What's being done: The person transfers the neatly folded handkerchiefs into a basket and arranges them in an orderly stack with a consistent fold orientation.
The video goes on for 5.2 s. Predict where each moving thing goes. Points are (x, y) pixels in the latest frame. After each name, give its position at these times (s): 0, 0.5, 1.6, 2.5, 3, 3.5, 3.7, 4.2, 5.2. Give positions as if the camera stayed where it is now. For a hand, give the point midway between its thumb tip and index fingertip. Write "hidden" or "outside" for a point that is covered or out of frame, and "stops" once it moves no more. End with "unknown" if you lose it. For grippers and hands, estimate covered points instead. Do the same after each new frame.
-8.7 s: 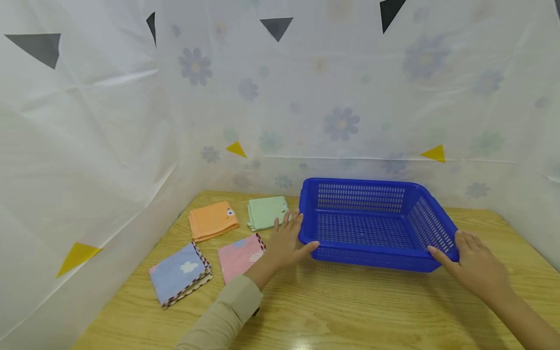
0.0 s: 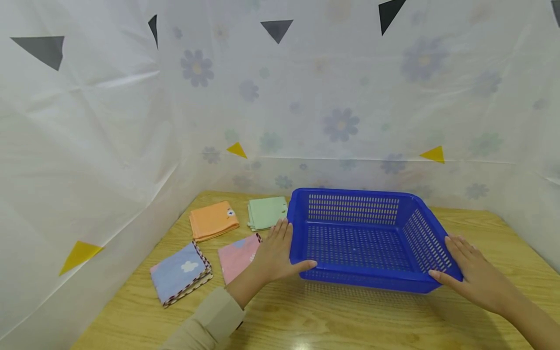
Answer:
right hand: (444, 255) (445, 255) (443, 257) (443, 257) (444, 257) (444, 257) (443, 255) (428, 250) (426, 252)

